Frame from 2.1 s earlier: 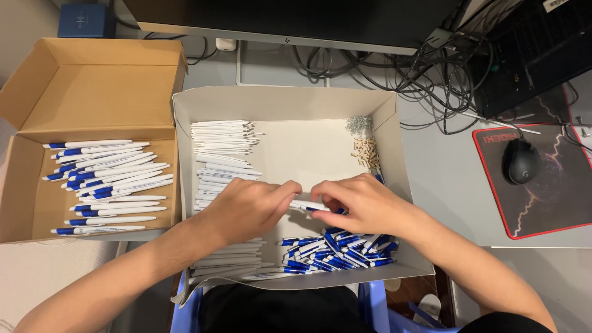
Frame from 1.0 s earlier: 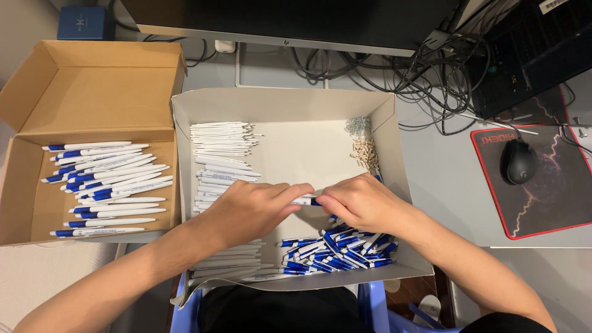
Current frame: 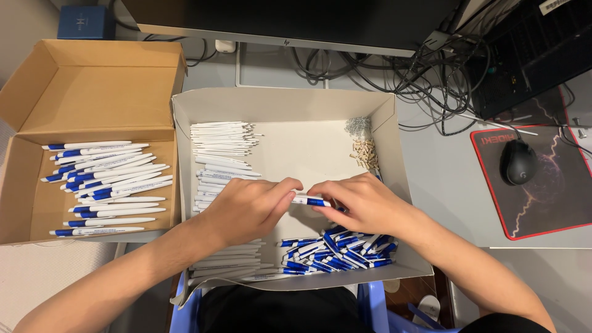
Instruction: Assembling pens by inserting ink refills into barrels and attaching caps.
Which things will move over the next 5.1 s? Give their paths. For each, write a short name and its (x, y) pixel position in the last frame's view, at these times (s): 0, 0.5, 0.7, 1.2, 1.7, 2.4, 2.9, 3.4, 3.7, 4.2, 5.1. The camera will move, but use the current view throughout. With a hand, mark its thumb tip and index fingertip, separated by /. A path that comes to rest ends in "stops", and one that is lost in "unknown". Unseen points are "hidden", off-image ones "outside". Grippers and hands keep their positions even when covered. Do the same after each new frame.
white pen with blue cap: (293, 197) (295, 194) (295, 190) (125, 130) hidden hidden hidden hidden hidden hidden hidden
left hand: (289, 195)/(292, 198) (289, 198)/(305, 184) (290, 195)/(307, 180) (111, 137)/(132, 113) (73, 210)/(83, 224) (183, 149)/(177, 152) (228, 160)/(230, 161) (227, 156)/(227, 161) (230, 151)/(231, 154) (251, 146)/(245, 149) (254, 149)/(249, 152)
right hand: (319, 206)/(310, 195) (322, 192)/(316, 191) (325, 189)/(317, 187) (328, 184)/(323, 185) (333, 184)/(328, 186) (337, 179)/(332, 185) (342, 174)/(336, 179) (374, 142)/(368, 142) (368, 135)/(369, 137) (358, 127)/(358, 130) (355, 129)/(351, 128)

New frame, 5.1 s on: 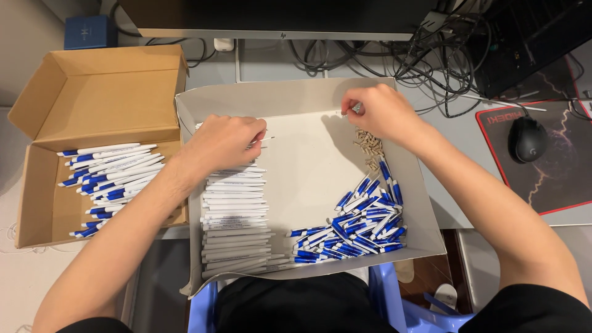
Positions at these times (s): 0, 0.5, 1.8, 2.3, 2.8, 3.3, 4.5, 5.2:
thin white ink refill: (262, 140) (261, 141) (263, 141) (276, 150) (288, 159) (298, 168) (298, 131) (354, 114)
small metal spring: (341, 114) (340, 114) hidden (314, 145) (310, 155) hidden (327, 138) (332, 136)
left hand: (257, 140)/(252, 144) (255, 144)/(252, 146) (257, 144)/(256, 145) (276, 155)/(283, 147) (282, 162)/(284, 166) (290, 171)/(295, 174) (249, 165)/(253, 166) (272, 145)/(271, 137)
right hand: (355, 115)/(350, 113) (351, 116)/(345, 114) (345, 133)/(349, 133) (322, 146)/(315, 147) (318, 155)/(310, 156) (304, 167)/(300, 172) (328, 136)/(328, 137) (334, 129)/(337, 128)

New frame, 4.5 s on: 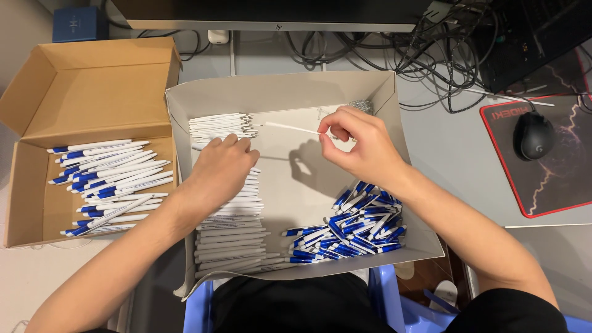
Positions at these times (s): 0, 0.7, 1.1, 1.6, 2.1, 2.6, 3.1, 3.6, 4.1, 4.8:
thin white ink refill: (292, 129) (351, 110) (369, 102) (357, 118) (336, 117) hidden hidden hidden hidden hidden
small metal spring: (323, 135) (327, 133) (329, 113) (323, 124) hidden hidden hidden hidden hidden hidden
white pen barrel: hidden (277, 136) (282, 128) (283, 132) (281, 146) (279, 142) (267, 140) (256, 150) (259, 157) (264, 158)
left hand: (243, 163)/(248, 164) (265, 143)/(263, 134) (262, 137)/(274, 127) (264, 141)/(276, 132) (271, 161)/(279, 151) (270, 161)/(273, 149) (271, 158)/(272, 148) (263, 166)/(267, 164) (263, 167)/(267, 167) (263, 169)/(265, 170)
right hand: (323, 133)/(323, 134) (330, 126)/(333, 125) (337, 112)/(337, 107) (323, 124)/(324, 120) (322, 130)/(303, 118) (334, 114)/(322, 99) (357, 147)/(354, 148) (359, 140)/(358, 138) (343, 167)/(356, 171) (343, 198)/(339, 194)

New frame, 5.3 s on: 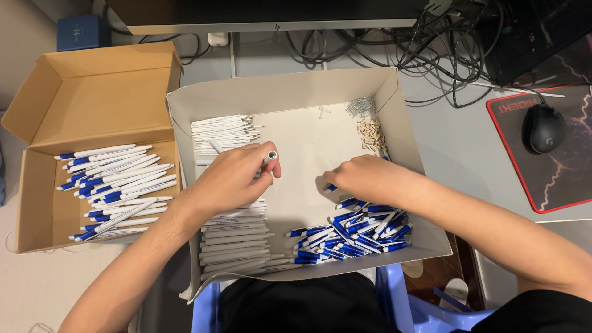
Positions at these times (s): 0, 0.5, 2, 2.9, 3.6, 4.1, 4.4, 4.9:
white pen barrel: (267, 161) (267, 144) (249, 135) (248, 136) (264, 141) (274, 141) (274, 144) (275, 152)
blue pen cap with white clip: (333, 187) (302, 156) (296, 151) (298, 150) (324, 126) (318, 132) (315, 137) (311, 147)
left hand: (266, 173)/(267, 174) (287, 171)/(266, 166) (285, 162)/(256, 162) (283, 162)/(257, 164) (271, 142)/(281, 132) (274, 144)/(284, 136) (276, 147)/(287, 139) (278, 157)/(286, 150)
right hand: (346, 182)/(334, 180) (311, 160)/(307, 151) (312, 139)/(312, 140) (306, 151)/(301, 135) (327, 130)/(318, 122) (320, 134)/(309, 129) (316, 140)/(304, 133) (316, 146)/(299, 141)

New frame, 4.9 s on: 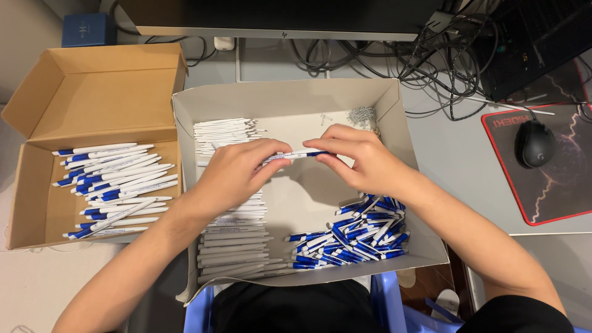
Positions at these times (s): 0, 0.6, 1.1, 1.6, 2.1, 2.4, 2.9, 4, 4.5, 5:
white pen barrel: (280, 156) (278, 162) (285, 169) (295, 170) (285, 169) (287, 172) (286, 172) (290, 174) stops
blue pen cap with white clip: (316, 153) (313, 158) (306, 169) (312, 170) (310, 168) (307, 172) (310, 171) (308, 174) (316, 170) (316, 173)
left hand: (283, 161)/(291, 155) (287, 172)/(295, 152) (295, 178)/(299, 166) (290, 168)/(292, 171) (291, 180)/(297, 162) (292, 179)/(295, 170) (294, 180)/(297, 168) (294, 180)/(296, 170) (295, 181)/(293, 173) (292, 177)/(290, 177)
right hand: (320, 152)/(305, 147) (312, 164)/(307, 155) (311, 166)/(311, 176) (312, 179)/(309, 165) (316, 168)/(310, 165) (312, 166)/(319, 176) (313, 173)/(316, 174) (312, 170)/(321, 186) (313, 175)/(314, 178) (311, 178)/(312, 178)

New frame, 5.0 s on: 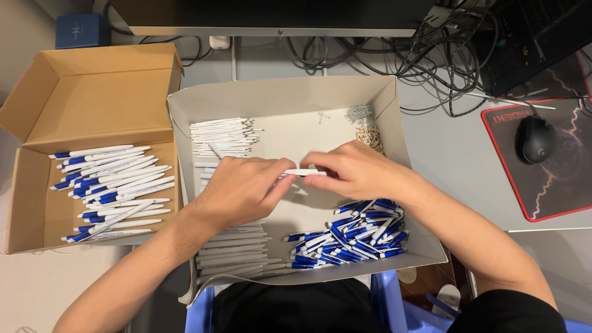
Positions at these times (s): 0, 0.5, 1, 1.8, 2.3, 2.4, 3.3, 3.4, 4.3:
white pen barrel: (289, 172) (285, 170) (288, 170) (289, 161) (275, 146) (258, 131) hidden hidden hidden
blue pen cap with white clip: (313, 172) (312, 169) (312, 169) (315, 158) (306, 138) (277, 112) hidden hidden hidden
left hand: (289, 177)/(287, 176) (290, 179)/(294, 163) (289, 177)/(290, 170) (278, 167)/(294, 153) (267, 163)/(277, 135) (244, 152)/(256, 127) (99, 208)/(105, 203) (98, 206)/(111, 203) (218, 162)/(230, 159)
right hand: (308, 177)/(309, 177) (311, 173)/(313, 169) (308, 176)/(312, 173) (312, 159)/(312, 163) (324, 146)/(313, 140) (332, 139)/(319, 135) (367, 152)/(372, 158) (366, 152)/(370, 157) (334, 122)/(321, 118)

